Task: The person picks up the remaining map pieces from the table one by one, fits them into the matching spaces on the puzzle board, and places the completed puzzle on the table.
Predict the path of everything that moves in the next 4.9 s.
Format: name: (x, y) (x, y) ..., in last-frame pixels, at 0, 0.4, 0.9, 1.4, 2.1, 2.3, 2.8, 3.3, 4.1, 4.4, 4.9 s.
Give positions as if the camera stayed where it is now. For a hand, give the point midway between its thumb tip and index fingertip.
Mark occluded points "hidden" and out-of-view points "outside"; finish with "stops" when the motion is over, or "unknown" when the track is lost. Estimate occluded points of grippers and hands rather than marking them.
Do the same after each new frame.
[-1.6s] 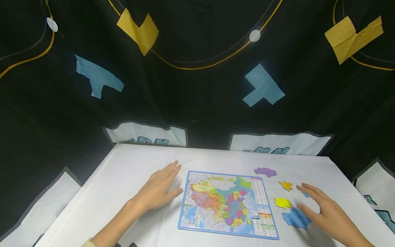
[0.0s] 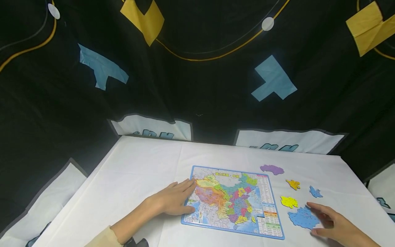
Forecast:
large blue map puzzle piece: (304, 218) (304, 218) (304, 218) (296, 206) (265, 181) (258, 178) (245, 173) (236, 169) (216, 169) (214, 171) (212, 175)
right hand: (300, 217) (299, 219) (299, 219) (292, 204) (262, 179) (257, 176) (245, 172) (235, 168) (214, 167) (212, 169) (210, 174)

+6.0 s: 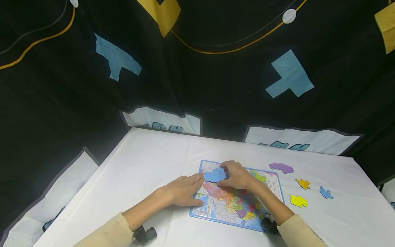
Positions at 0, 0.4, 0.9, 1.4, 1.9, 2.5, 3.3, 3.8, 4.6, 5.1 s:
right hand: (214, 174) (214, 175) (214, 176) (218, 172) (218, 171) (218, 171) (217, 171) (217, 171) (224, 165) (260, 161)

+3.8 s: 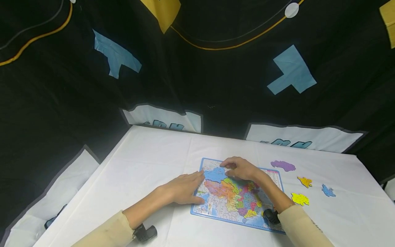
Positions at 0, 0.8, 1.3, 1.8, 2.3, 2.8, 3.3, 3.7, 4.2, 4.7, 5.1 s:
right hand: (218, 169) (224, 164) (261, 159) (301, 170) (305, 166) (295, 166) (286, 167) stops

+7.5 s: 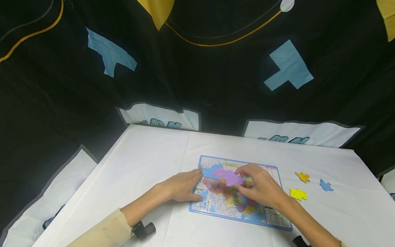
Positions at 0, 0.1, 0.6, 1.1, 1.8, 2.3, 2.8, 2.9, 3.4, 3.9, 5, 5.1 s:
purple map puzzle piece: (229, 177) (227, 177) (222, 180) (221, 181) (219, 185) (218, 185) (217, 185) (217, 185) (216, 186) (215, 189) stops
right hand: (231, 180) (230, 180) (226, 182) (224, 182) (222, 188) (219, 191) (219, 191) (218, 191) (218, 190) (219, 188) stops

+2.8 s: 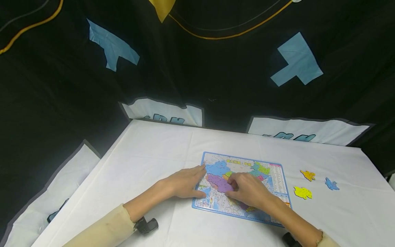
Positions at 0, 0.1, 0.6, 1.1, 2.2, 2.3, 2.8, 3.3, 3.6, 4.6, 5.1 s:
purple map puzzle piece: (220, 183) (220, 182) (219, 184) (218, 186) (218, 188) (218, 188) (217, 187) (216, 187) (216, 187) (221, 191) (222, 190)
right hand: (222, 188) (222, 188) (221, 187) (222, 185) (222, 184) (221, 182) (222, 180) (219, 186) (217, 186) (219, 185) (216, 192)

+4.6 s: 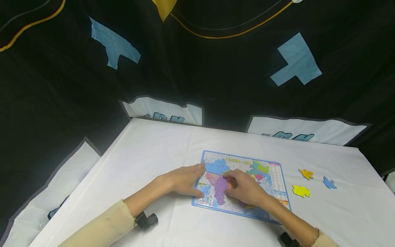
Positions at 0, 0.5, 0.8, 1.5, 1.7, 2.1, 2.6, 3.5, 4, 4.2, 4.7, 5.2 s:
purple map puzzle piece: (220, 189) (221, 188) (222, 189) (219, 184) (218, 182) stops
right hand: (218, 183) (216, 190) (218, 191) (218, 184) (217, 183) (217, 182) (216, 182) (215, 182) (213, 182) (213, 182) (214, 181) (244, 166)

